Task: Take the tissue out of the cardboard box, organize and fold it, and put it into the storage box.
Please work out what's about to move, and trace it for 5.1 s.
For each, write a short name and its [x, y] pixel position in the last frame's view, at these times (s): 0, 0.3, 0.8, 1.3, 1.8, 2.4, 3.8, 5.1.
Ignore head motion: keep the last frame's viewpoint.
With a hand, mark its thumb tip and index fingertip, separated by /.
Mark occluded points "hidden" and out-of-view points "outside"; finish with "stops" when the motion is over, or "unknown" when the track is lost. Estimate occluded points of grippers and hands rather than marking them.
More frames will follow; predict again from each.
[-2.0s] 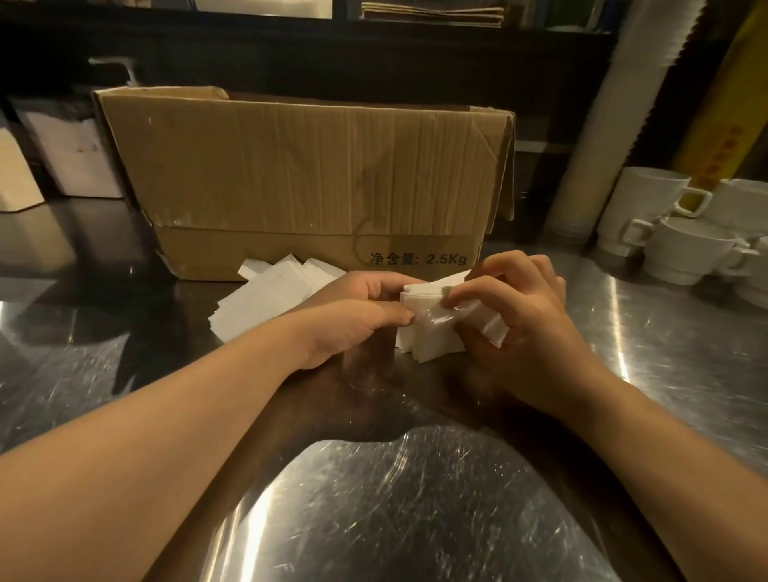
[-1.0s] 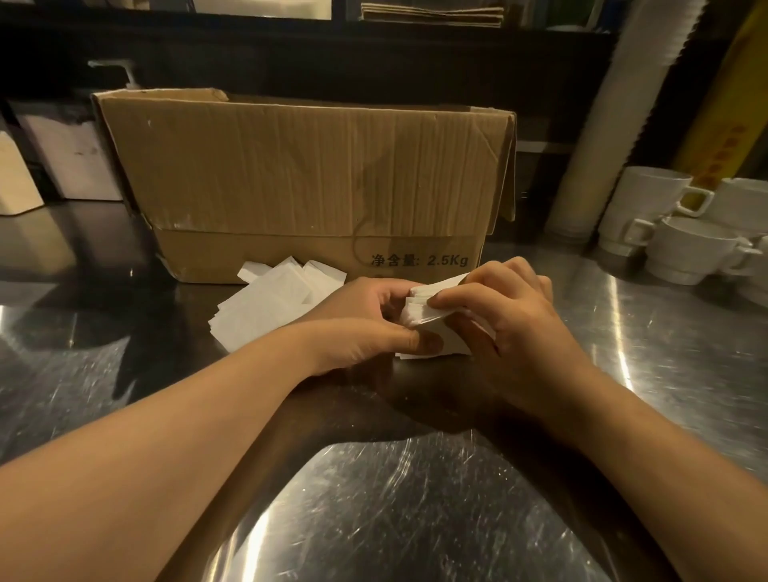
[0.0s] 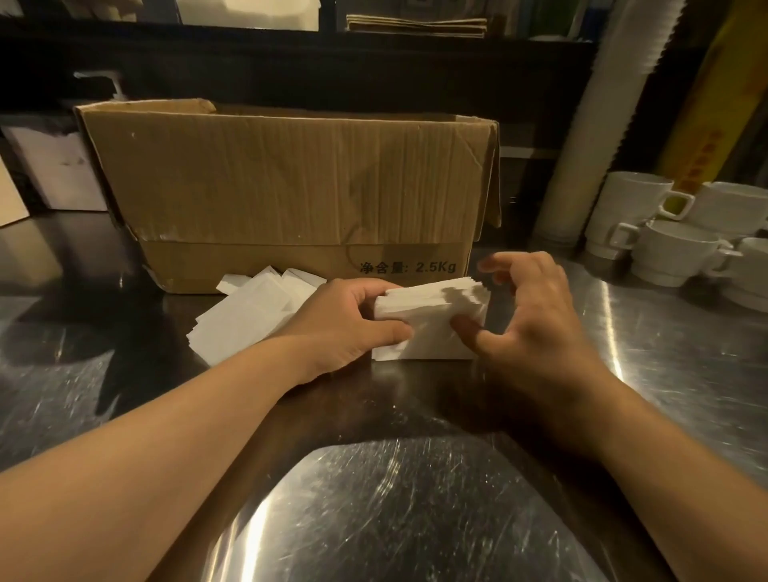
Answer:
white tissue stack: [427, 322] [421, 317] [425, 318] [432, 329] [433, 328] [431, 321] outside outside
left hand: [406, 331]/[414, 300] [415, 336]/[411, 299] [418, 334]/[412, 296] [418, 347]/[418, 302] [431, 345]/[428, 299] [426, 328]/[420, 303] outside outside
right hand: [454, 322]/[477, 269] [450, 327]/[481, 303] [453, 323]/[461, 311] [445, 343]/[459, 278] [439, 345]/[440, 294] [449, 336]/[448, 293] outside outside

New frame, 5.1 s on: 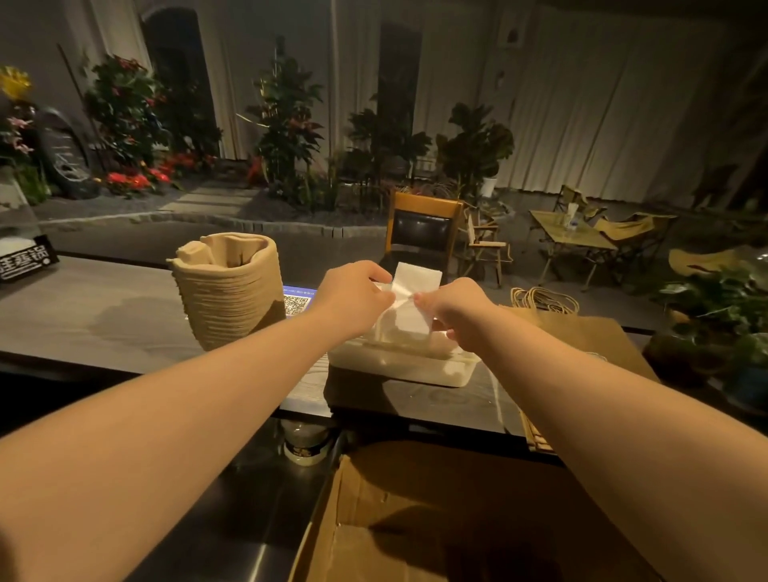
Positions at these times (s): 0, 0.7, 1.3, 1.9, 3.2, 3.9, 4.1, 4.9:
white tissue stack: [409, 306] [408, 316] [453, 328] [453, 328] hidden hidden hidden hidden
left hand: [390, 289]/[389, 274] [398, 317]/[399, 308] [441, 332]/[430, 353] outside outside outside outside outside
right hand: [414, 296]/[428, 303] [422, 319]/[423, 325] [463, 334]/[457, 338] outside outside outside outside outside

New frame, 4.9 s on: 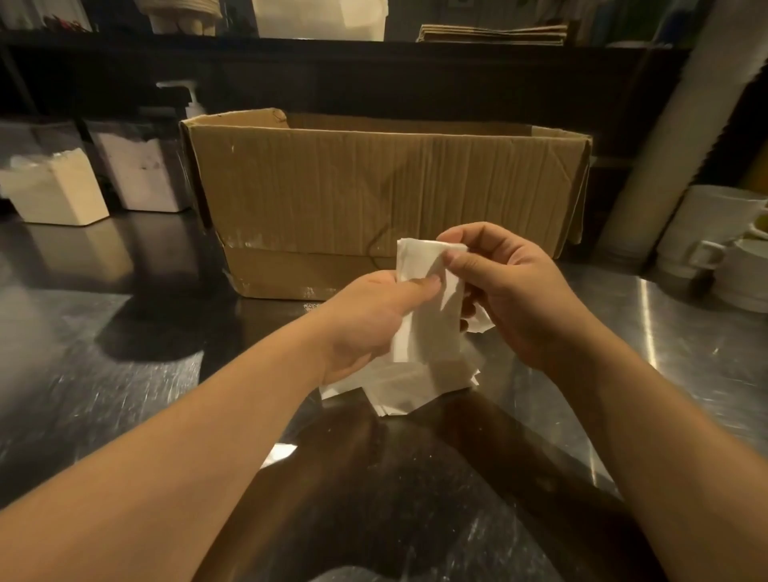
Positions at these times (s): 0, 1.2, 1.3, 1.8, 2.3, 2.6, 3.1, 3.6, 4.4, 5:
bunch of loose white tissues: [428, 306] [379, 287] [388, 291] [408, 326] [387, 302] [374, 286] [399, 295] [417, 299] [362, 296] [367, 306]
left hand: [438, 277]/[451, 297] [386, 244]/[414, 268] [386, 243]/[435, 268] [411, 297]/[431, 297] [385, 259]/[390, 261] [380, 245]/[374, 254] [388, 246]/[419, 262] [430, 279]/[442, 273] [383, 259]/[401, 264] [390, 278]/[404, 281]
right hand: [448, 253]/[440, 252] [465, 269]/[440, 262] [448, 268]/[428, 267] [438, 249]/[435, 254] [434, 289]/[428, 295] [460, 266]/[450, 269] [445, 260]/[442, 260] [443, 262]/[439, 273] [420, 352]/[437, 336] [433, 330]/[436, 321]

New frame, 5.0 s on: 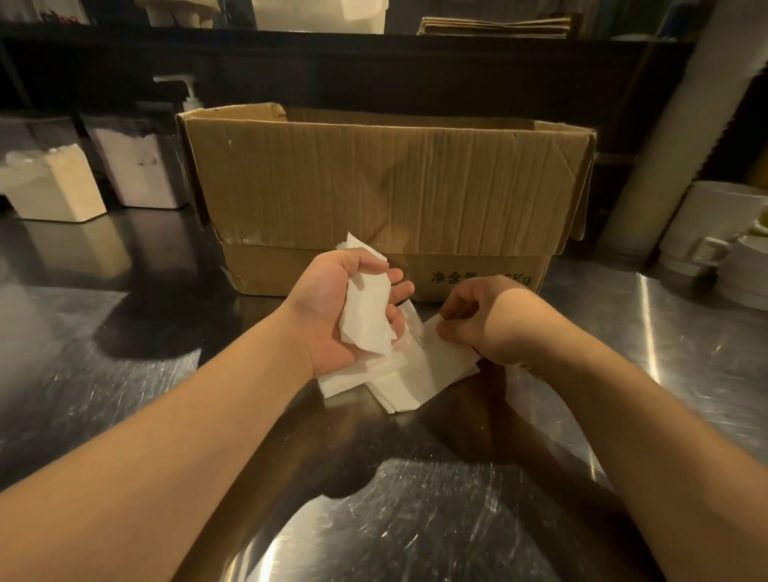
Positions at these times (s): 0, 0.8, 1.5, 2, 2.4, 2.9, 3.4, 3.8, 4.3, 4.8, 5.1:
bunch of loose white tissues: [367, 302] [373, 302] [375, 305] [411, 328] [401, 317] [388, 302] [377, 300] [378, 299] [384, 295] [402, 312] [412, 324]
left hand: [391, 274]/[404, 277] [392, 264]/[403, 273] [397, 278]/[404, 275] [415, 260]/[451, 278] [414, 242]/[457, 279] [410, 254]/[442, 269] [395, 264]/[409, 273] [392, 263]/[413, 276] [399, 258]/[424, 273] [401, 248]/[448, 274] [406, 244]/[454, 279]
right hand: [434, 327]/[437, 318] [468, 290]/[458, 277] [480, 251]/[472, 236] [432, 270]/[424, 254] [409, 282]/[427, 228] [385, 362]/[388, 292] [447, 319]/[481, 310] [465, 311]/[476, 296] [458, 258]/[438, 252] [457, 238]/[455, 232] [428, 274]/[421, 275]

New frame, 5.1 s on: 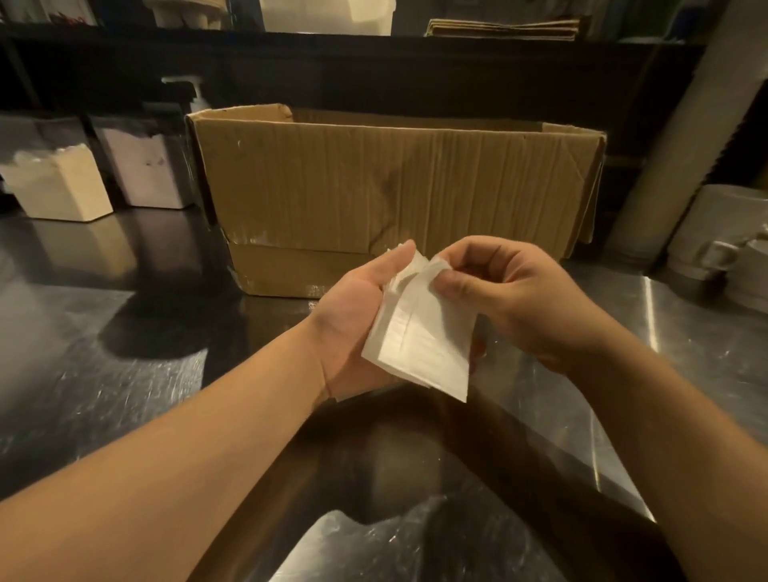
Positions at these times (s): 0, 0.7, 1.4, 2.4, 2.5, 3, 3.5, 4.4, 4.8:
bunch of loose white tissues: [420, 326] [358, 269] [362, 275] [362, 275] [362, 275] [362, 278] [363, 280] [414, 294] [416, 293]
small bunch of white tissues: [375, 370] [370, 365] [411, 368] [429, 363] [429, 362] [439, 360] [459, 310] [436, 292] hidden
left hand: [414, 246]/[462, 282] [368, 220]/[403, 241] [377, 233]/[408, 251] [376, 233]/[409, 251] [377, 233]/[409, 250] [378, 236]/[409, 252] [379, 247]/[403, 255] [424, 258]/[449, 259] [419, 289]/[423, 262]
right hand: [437, 277]/[430, 278] [377, 341]/[378, 328] [396, 371]/[412, 325] [415, 361]/[420, 326] [424, 343]/[424, 324] [427, 353]/[444, 330] [453, 297]/[460, 274] [427, 284]/[433, 263] [445, 261]/[433, 269]

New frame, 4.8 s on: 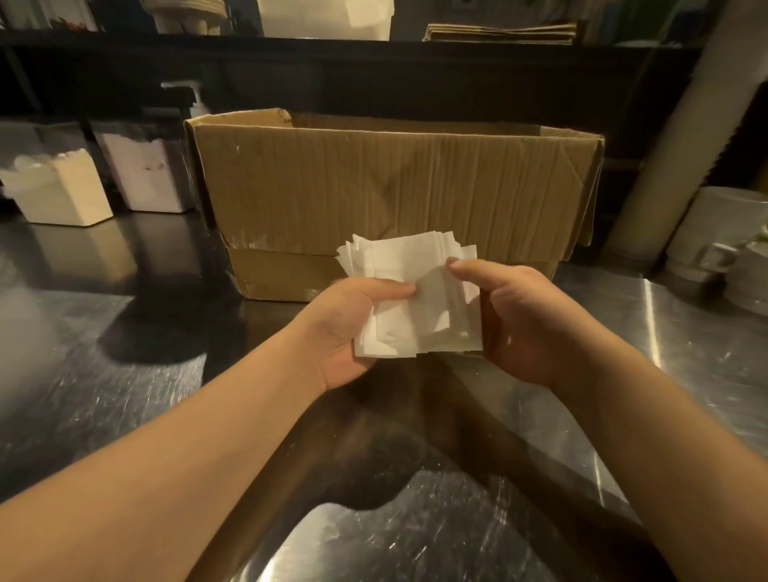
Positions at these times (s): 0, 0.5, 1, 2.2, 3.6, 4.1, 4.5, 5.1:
bunch of loose white tissues: [415, 296] [415, 298] [416, 286] [437, 325] [438, 338] [441, 343] [445, 333] [442, 325]
left hand: [417, 293]/[422, 266] [403, 281]/[410, 262] [396, 240]/[424, 250] [431, 344]/[429, 290] [436, 358]/[438, 287] [436, 350]/[443, 321] [432, 351]/[434, 334] [429, 339]/[429, 328]
right hand: [444, 265]/[432, 272] [461, 260]/[453, 260] [435, 276]/[442, 269] [428, 337]/[426, 282] [466, 348]/[465, 314] [464, 358]/[458, 328] [462, 352]/[459, 325] [465, 334]/[456, 310]

